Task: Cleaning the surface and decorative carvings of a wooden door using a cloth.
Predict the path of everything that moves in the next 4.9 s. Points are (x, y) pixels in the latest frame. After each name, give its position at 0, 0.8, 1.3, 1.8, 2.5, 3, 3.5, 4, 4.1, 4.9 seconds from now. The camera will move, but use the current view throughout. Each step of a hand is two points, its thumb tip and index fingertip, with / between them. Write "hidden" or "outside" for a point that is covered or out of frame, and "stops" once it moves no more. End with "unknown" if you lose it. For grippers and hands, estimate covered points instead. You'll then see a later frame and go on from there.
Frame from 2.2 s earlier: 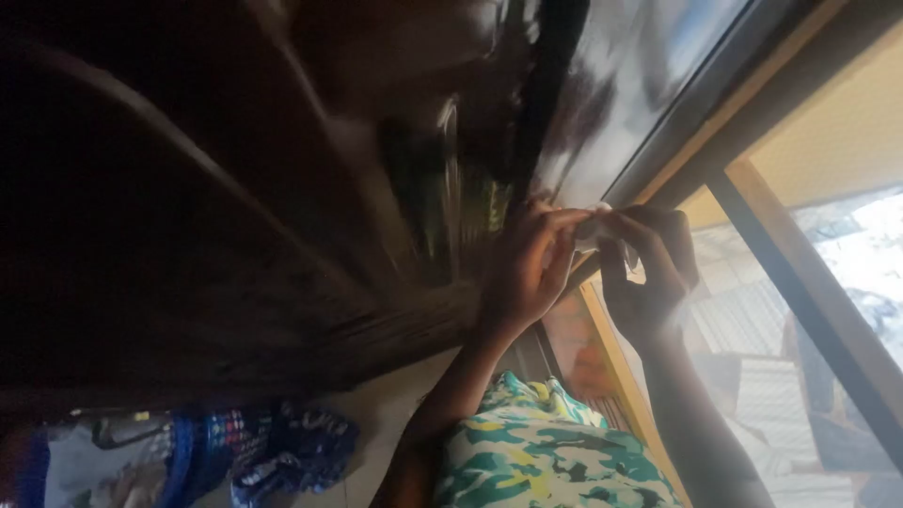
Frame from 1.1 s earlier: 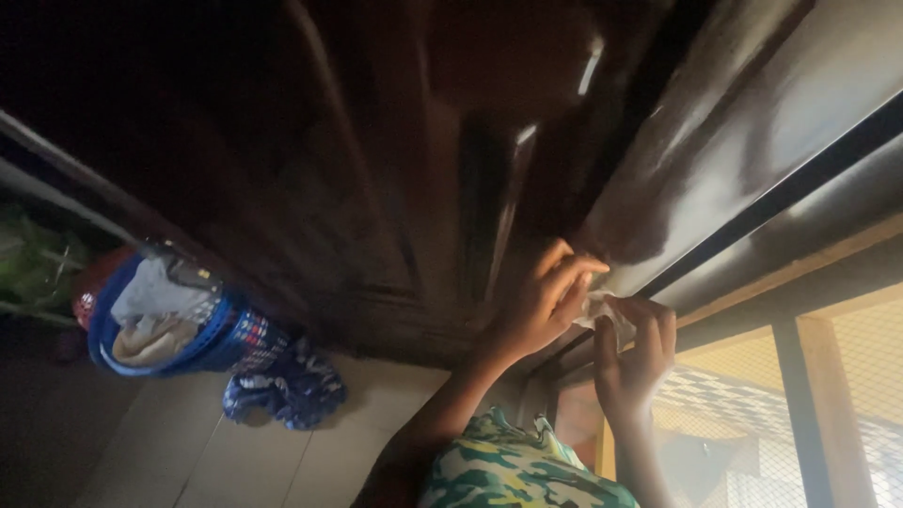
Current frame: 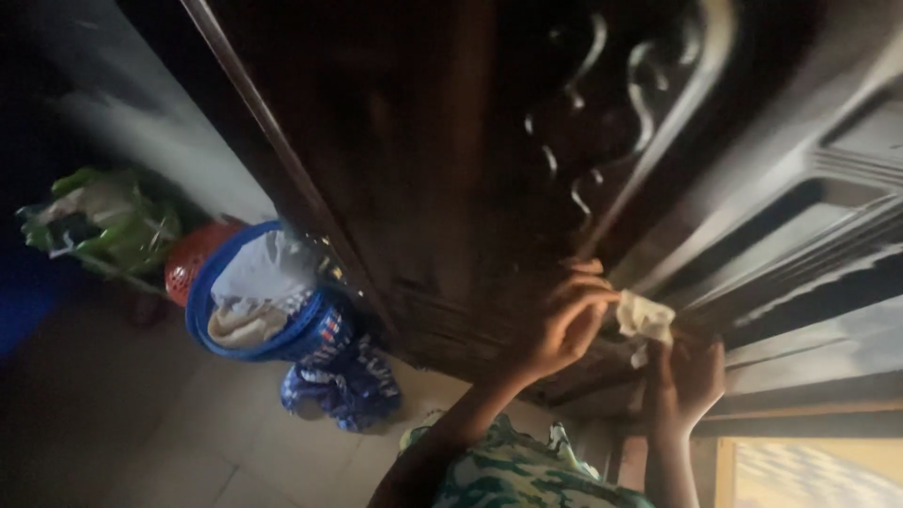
small white cloth: (643, 319) (574, 248) (648, 269) (646, 272) (648, 266) (593, 246) (557, 232) (579, 243) (592, 249) (647, 259)
left hand: (604, 306)/(618, 294) (526, 272)/(542, 240) (530, 268)/(534, 247) (531, 265)/(534, 239) (545, 269)/(542, 241) (549, 276)/(546, 244) (554, 309)/(549, 266) (549, 287)/(531, 260) (548, 286)/(527, 261) (552, 285)/(529, 251)
right hand: (655, 338)/(671, 330) (562, 258)/(580, 257) (648, 272)/(658, 270) (643, 277)/(648, 289) (643, 273)/(664, 262) (581, 249)/(599, 252) (536, 237)/(541, 243) (574, 248)/(578, 253) (591, 257)/(586, 268) (636, 263)/(649, 271)

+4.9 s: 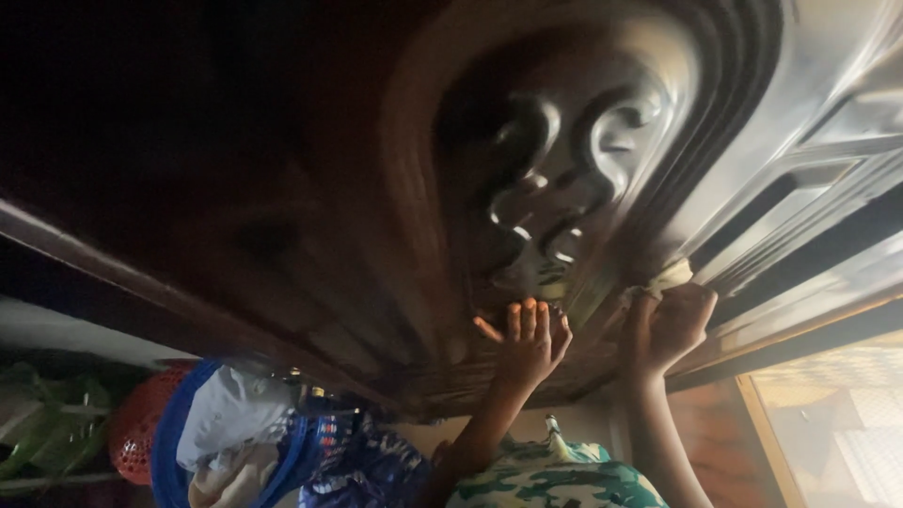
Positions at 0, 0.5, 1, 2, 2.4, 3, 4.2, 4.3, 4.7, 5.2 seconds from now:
small white cloth: (663, 279) (598, 277) (555, 291) (678, 283) (665, 281) (585, 284) (677, 278) (682, 280) (653, 286) (564, 287)
left hand: (568, 324)/(541, 305) (554, 337)/(553, 297) (562, 336)/(554, 312) (560, 337)/(535, 308) (563, 330)/(537, 306) (566, 342)/(547, 308) (560, 324)/(535, 304) (560, 332)/(535, 305) (565, 323)/(540, 306) (572, 349)/(554, 312)
right hand: (654, 287)/(669, 291) (577, 289)/(586, 294) (530, 300)/(545, 301) (665, 294)/(675, 301) (638, 294)/(657, 295) (551, 299)/(563, 293) (665, 288)/(667, 288) (660, 286)/(668, 290) (628, 295)/(643, 294) (543, 301)/(546, 291)

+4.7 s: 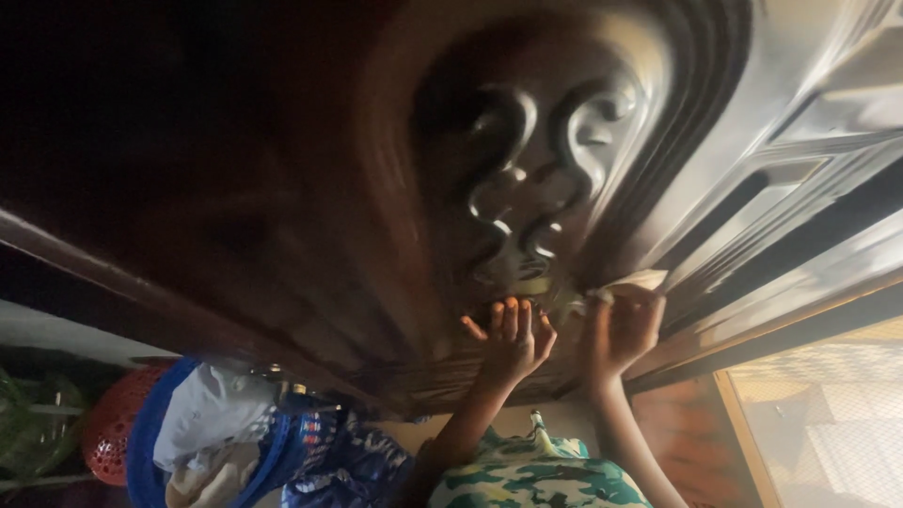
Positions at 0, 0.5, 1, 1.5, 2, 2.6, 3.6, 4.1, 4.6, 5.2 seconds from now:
small white cloth: (635, 282) (548, 283) (567, 288) (658, 280) (634, 288) (530, 300) (566, 297) (643, 284) (604, 288) (523, 298)
left hand: (549, 320)/(525, 303) (556, 345)/(539, 308) (543, 326)/(523, 310) (546, 326)/(524, 308) (546, 324)/(525, 308) (548, 341)/(538, 316) (548, 327)/(525, 303) (548, 328)/(520, 309) (546, 328)/(528, 304) (551, 338)/(536, 306)
right hand: (611, 291)/(625, 290) (527, 297)/(530, 287) (552, 305)/(571, 295) (652, 285)/(659, 296) (618, 298)/(643, 294) (536, 311)/(543, 308) (562, 306)/(580, 302) (628, 290)/(653, 288) (596, 302)/(623, 289) (522, 319)/(527, 301)

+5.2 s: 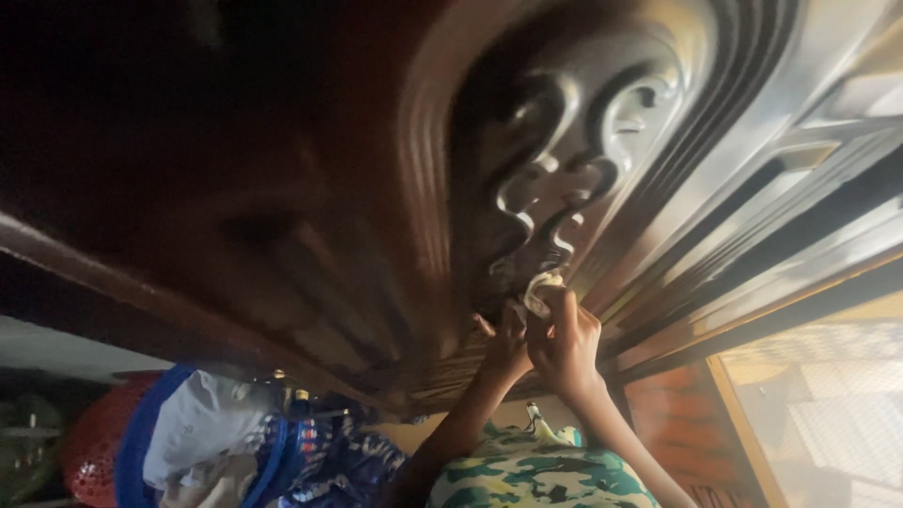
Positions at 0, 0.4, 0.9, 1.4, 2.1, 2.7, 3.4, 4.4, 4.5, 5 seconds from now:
small white cloth: (542, 289) (547, 292) (590, 284) (657, 274) (600, 286) (575, 291) (661, 275) (565, 296) (559, 296) (579, 283)
left hand: (560, 329)/(545, 297) (557, 328)/(542, 299) (554, 317)/(534, 295) (557, 320)/(535, 302) (557, 322)/(541, 304) (554, 329)/(538, 301) (553, 320)/(539, 306) (550, 332)/(538, 315) (555, 346)/(536, 312) (546, 318)/(525, 304)
right hand: (542, 310)/(547, 292) (550, 310)/(551, 292) (582, 296)/(592, 288) (656, 292)/(657, 276) (596, 315)/(625, 286) (566, 315)/(577, 296) (654, 297)/(663, 278) (565, 313)/(567, 295) (560, 307)/(563, 292) (567, 311)/(583, 305)

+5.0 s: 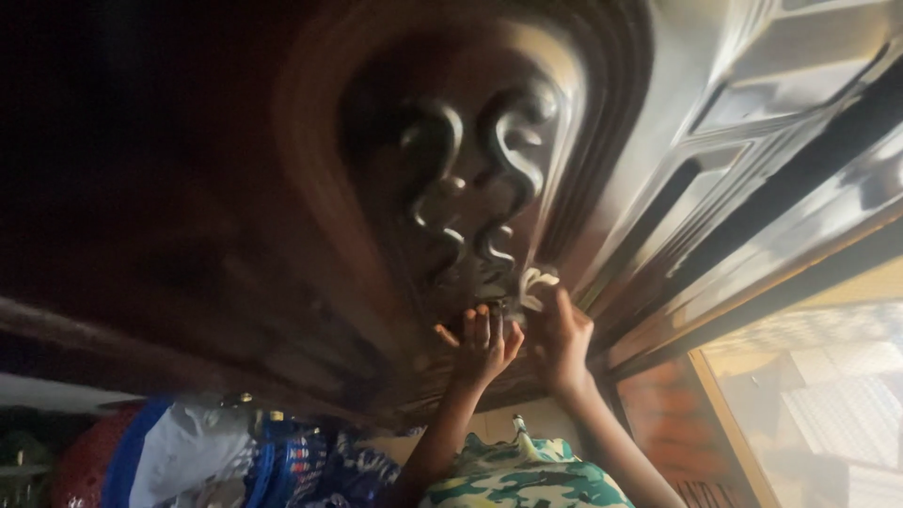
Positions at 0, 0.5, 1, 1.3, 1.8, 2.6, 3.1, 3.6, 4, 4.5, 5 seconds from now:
small white cloth: (535, 288) (617, 272) (634, 276) (582, 280) (489, 298) (410, 318) (502, 292) (548, 283) (609, 275) (598, 272) (537, 282)
left hand: (517, 324)/(495, 311) (516, 324)/(492, 306) (516, 328)/(498, 310) (515, 328)/(501, 310) (516, 352)/(509, 320) (448, 330)/(482, 313) (516, 337)/(509, 320) (512, 336)/(504, 317) (512, 333)/(500, 318) (514, 332)/(503, 316) (519, 344)/(512, 313)
right hand: (526, 316)/(539, 309) (615, 297)/(619, 275) (635, 294)/(641, 273) (579, 308)/(585, 289) (486, 314)/(487, 300) (416, 344)/(415, 321) (498, 311)/(500, 298) (553, 298)/(553, 284) (621, 287)/(620, 269) (593, 286)/(601, 279) (531, 302)/(533, 283)

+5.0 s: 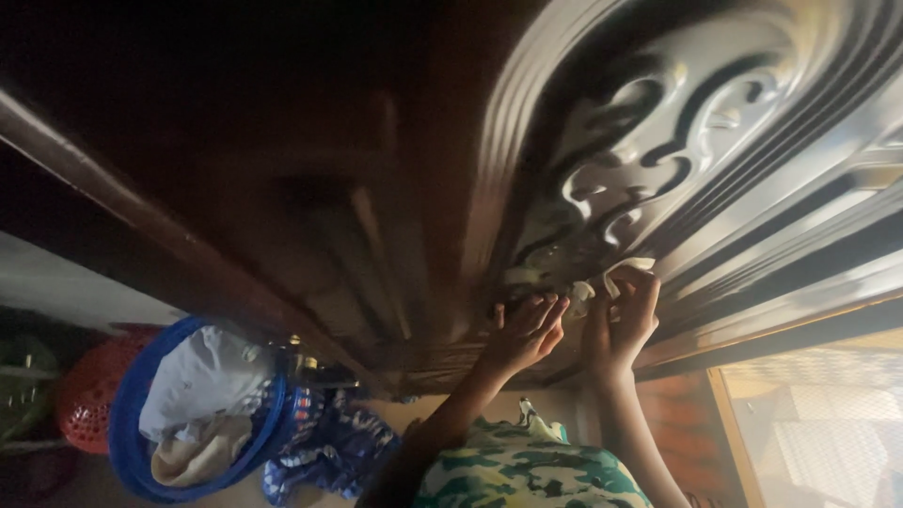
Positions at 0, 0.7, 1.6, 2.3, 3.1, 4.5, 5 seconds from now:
small white cloth: (621, 272) (577, 280) (470, 284) (579, 274) (705, 278) (521, 295) (603, 284)
right hand: (609, 292)/(618, 273) (553, 297)/(567, 278) (466, 310)/(473, 288) (577, 284)/(583, 270) (723, 288)/(722, 283) (508, 313)/(518, 303) (603, 291)/(605, 290)

